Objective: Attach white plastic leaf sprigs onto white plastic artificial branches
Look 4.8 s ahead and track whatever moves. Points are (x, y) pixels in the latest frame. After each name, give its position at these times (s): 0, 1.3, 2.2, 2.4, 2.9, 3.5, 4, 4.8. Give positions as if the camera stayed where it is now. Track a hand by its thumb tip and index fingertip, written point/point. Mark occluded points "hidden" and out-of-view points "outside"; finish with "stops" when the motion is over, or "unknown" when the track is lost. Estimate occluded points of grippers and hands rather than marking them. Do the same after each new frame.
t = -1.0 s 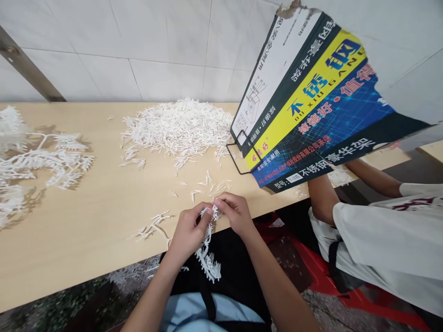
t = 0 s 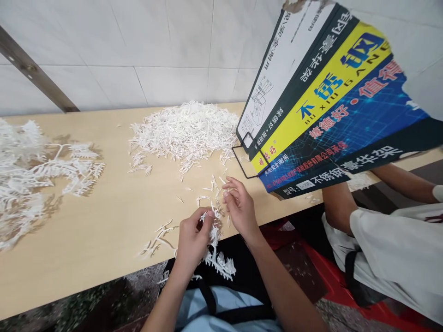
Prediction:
white plastic branch with leaf sprigs: (215, 243) (216, 232) (217, 220) (217, 221) (218, 225) stops
left hand: (213, 211)/(215, 218) (211, 212)/(211, 219) (206, 207)/(206, 196) (205, 210)/(201, 196) (224, 218)/(213, 210) (211, 206)/(212, 213) (221, 209)/(210, 228) (213, 202)/(215, 215)
right hand: (228, 188)/(227, 180) (236, 183)/(231, 184) (221, 199)/(215, 194) (214, 209)/(210, 206) (217, 204)/(217, 204) (212, 207)/(211, 208) (226, 196)/(228, 207) (236, 200)/(230, 194)

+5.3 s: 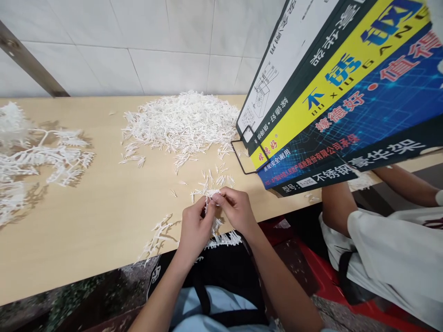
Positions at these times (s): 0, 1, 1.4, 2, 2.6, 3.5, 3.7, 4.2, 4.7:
white plastic branch with leaf sprigs: (216, 223) (219, 225) (219, 232) (219, 230) (212, 222) (213, 216) (213, 216) (217, 220) (220, 225)
left hand: (215, 201)/(209, 216) (222, 206)/(216, 220) (218, 210)/(208, 225) (218, 208)/(208, 225) (194, 193)/(201, 196) (200, 194)/(197, 191) (202, 194)/(199, 191) (211, 197)/(213, 191) (220, 200)/(218, 211)
right hand: (213, 196)/(214, 204) (222, 190)/(226, 208) (232, 177)/(226, 190) (234, 177)/(227, 187) (213, 203)/(208, 195) (221, 193)/(217, 191) (218, 200)/(215, 200) (220, 195)/(224, 205) (219, 202)/(226, 213)

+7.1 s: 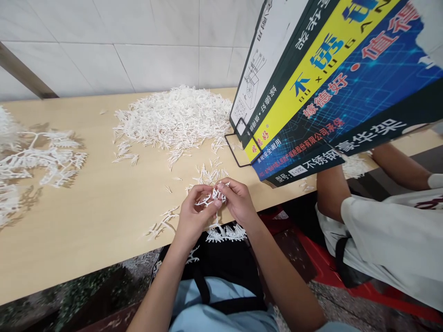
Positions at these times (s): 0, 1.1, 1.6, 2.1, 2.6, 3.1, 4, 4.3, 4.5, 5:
white plastic branch with leaf sprigs: (217, 211) (206, 239) (214, 217) (215, 224) (217, 220) (216, 217) (215, 214) (213, 217) (210, 220) (213, 224)
left hand: (221, 199)/(212, 191) (186, 219)/(186, 218) (212, 194)/(207, 195) (205, 189)/(208, 193) (216, 196)/(215, 201) (211, 191)/(215, 197) (206, 190)/(213, 189) (216, 196)/(214, 198) (215, 199)/(216, 202) (205, 184)/(214, 183)
right hand: (217, 184)/(215, 190) (210, 205)/(202, 209) (218, 193)/(215, 189) (208, 198)/(209, 186) (215, 196)/(216, 198) (218, 194)/(216, 198) (215, 193)/(215, 197) (213, 195)/(214, 200) (213, 199)/(216, 205) (207, 205)/(211, 210)

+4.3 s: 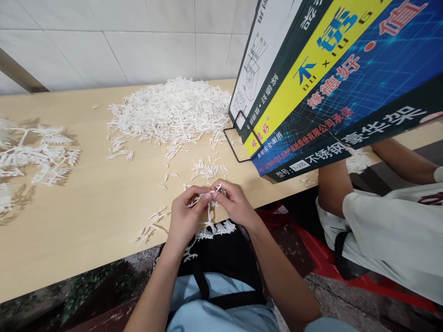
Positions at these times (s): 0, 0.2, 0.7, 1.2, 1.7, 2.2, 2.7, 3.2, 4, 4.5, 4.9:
white plastic branch with leaf sprigs: (211, 214) (208, 217) (211, 221) (212, 217) (214, 215) (215, 223) (213, 216) (210, 219) (211, 219) stops
left hand: (214, 193)/(212, 194) (213, 196)/(214, 199) (202, 181)/(211, 179) (211, 201)/(210, 212) (205, 205)/(210, 207) (211, 210)/(207, 223) (204, 193)/(208, 197) (203, 202)/(201, 210) (207, 196)/(203, 211) (206, 190)/(211, 192) (212, 201)/(214, 209)
right hand: (211, 191)/(212, 196) (211, 196)/(214, 202) (205, 202)/(209, 207) (209, 199)/(212, 203) (209, 201)/(213, 207) (210, 211)/(216, 216) (202, 195)/(206, 196) (207, 207)/(212, 212) (207, 195)/(209, 205) (211, 185)/(211, 193) (208, 190)/(213, 202)

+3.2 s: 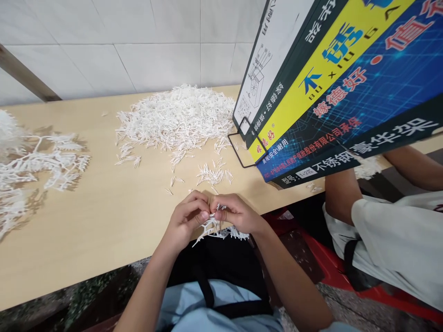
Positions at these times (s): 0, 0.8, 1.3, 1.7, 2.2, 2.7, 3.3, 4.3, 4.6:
white plastic branch with leaf sprigs: (217, 227) (217, 226) (218, 222) (219, 223) (224, 219) (236, 230) (224, 222) (213, 233) (203, 241)
left hand: (209, 209)/(207, 217) (213, 203)/(209, 218) (212, 197)/(216, 198) (218, 208)/(220, 216) (196, 192)/(192, 178) (218, 213)/(223, 194) (204, 162)/(211, 164) (211, 214)/(213, 224) (208, 210)/(205, 221)
right hand: (213, 215)/(218, 220) (213, 202)/(215, 212) (217, 192)/(217, 199) (215, 197)/(219, 209) (224, 194)/(223, 200) (245, 194)/(243, 204) (221, 194)/(226, 189) (209, 200)/(211, 206) (212, 195)/(211, 181)

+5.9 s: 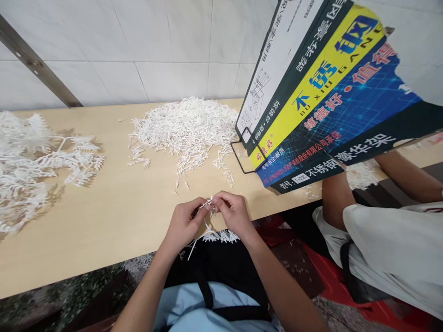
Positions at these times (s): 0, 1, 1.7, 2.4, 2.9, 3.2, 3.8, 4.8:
white plastic branch with leaf sprigs: (211, 224) (207, 227) (207, 227) (206, 228) (204, 231) (201, 220) (197, 211) (207, 228)
left hand: (210, 205)/(211, 213) (205, 198)/(210, 200) (204, 203)/(206, 210) (205, 204)/(205, 214) (203, 205)/(200, 218) (194, 193)/(197, 197) (173, 196)/(176, 198) (214, 205)/(211, 203)
right hand: (212, 197)/(210, 206) (206, 198)/(205, 196) (220, 187)/(217, 176) (208, 201)/(204, 207) (231, 181)/(230, 186) (212, 196)/(205, 189) (215, 204)/(214, 198) (211, 201)/(211, 191)

